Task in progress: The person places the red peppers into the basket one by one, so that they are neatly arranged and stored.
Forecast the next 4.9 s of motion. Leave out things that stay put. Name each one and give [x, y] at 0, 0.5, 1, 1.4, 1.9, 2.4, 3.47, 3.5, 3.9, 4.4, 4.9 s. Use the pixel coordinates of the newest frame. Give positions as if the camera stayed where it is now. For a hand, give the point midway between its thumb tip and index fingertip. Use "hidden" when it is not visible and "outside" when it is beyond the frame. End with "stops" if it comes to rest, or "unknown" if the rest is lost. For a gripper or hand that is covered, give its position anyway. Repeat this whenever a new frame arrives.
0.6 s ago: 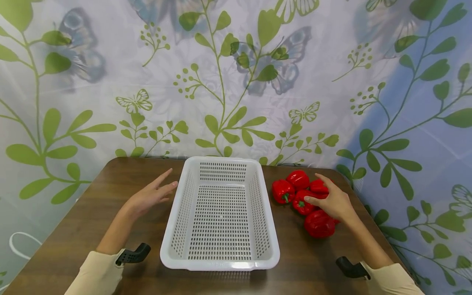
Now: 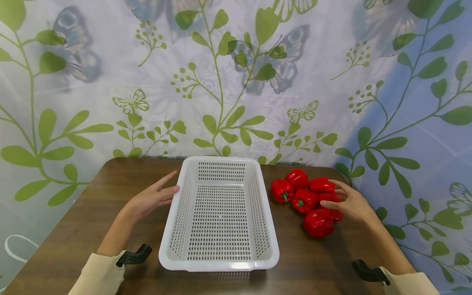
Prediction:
red bell pepper: [319, 223] [319, 223] [319, 223] [319, 223] [319, 223] [319, 223] [316, 222] [316, 221] [310, 212] [298, 200] [287, 189]
right hand: [329, 192] [334, 201] [334, 208] [331, 214] [329, 216] [328, 219] [326, 219] [326, 218] [321, 208] [308, 196] [299, 185]

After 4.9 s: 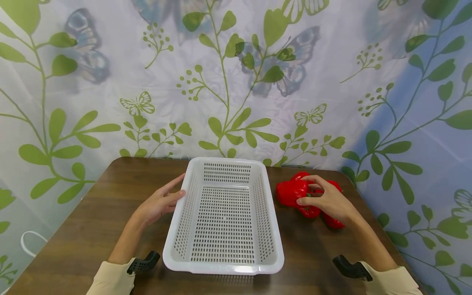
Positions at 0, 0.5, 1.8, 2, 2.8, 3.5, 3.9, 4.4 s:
red bell pepper: [293, 193] [285, 179] [228, 166] [220, 169] [209, 178] [212, 181] [211, 184] [211, 185]
right hand: [305, 189] [292, 173] [227, 159] [218, 162] [207, 172] [209, 176] [209, 180] [208, 183]

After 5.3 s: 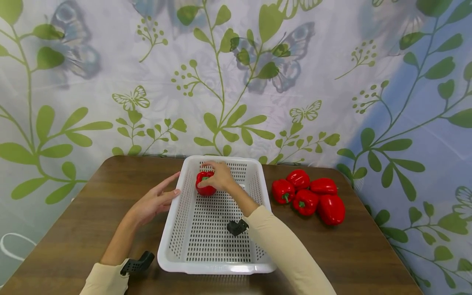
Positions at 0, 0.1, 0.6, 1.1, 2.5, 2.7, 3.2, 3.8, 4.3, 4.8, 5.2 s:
right hand: [203, 174] [204, 172] [209, 162] [233, 158] [317, 181] [324, 184] [332, 192] [335, 197] [334, 198] [335, 200] [338, 201]

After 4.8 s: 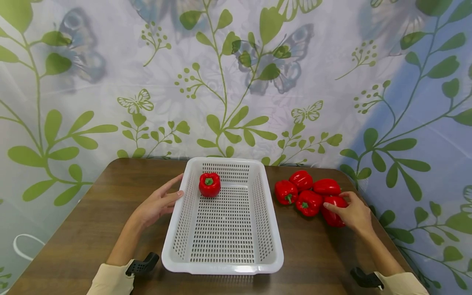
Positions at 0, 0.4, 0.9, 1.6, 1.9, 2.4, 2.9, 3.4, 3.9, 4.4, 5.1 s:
red bell pepper: [335, 211] [338, 211] [338, 203] [327, 184] [320, 180] [303, 172] [284, 165] [267, 164] [251, 170] [243, 173] [239, 178]
right hand: [338, 200] [341, 201] [341, 193] [331, 178] [324, 176] [308, 168] [291, 162] [274, 161] [259, 168] [250, 171] [246, 176]

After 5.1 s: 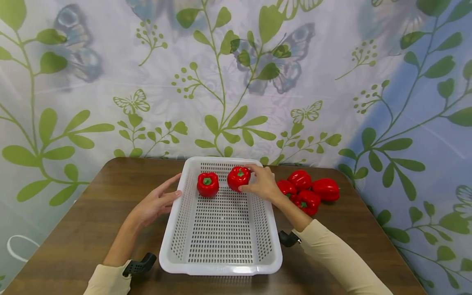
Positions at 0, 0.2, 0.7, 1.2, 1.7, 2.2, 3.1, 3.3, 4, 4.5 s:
red bell pepper: [238, 179] [237, 179] [236, 182] [236, 185] stops

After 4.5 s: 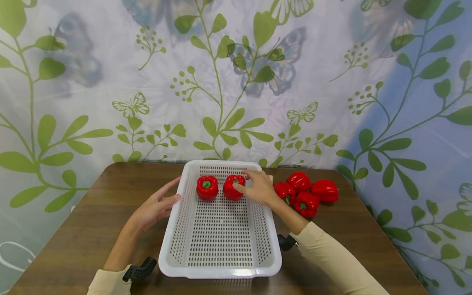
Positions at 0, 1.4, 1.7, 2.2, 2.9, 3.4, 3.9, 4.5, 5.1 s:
right hand: [241, 179] [279, 165] [299, 164] [310, 179] [306, 195] [306, 201] [306, 204] [308, 204] [312, 201]

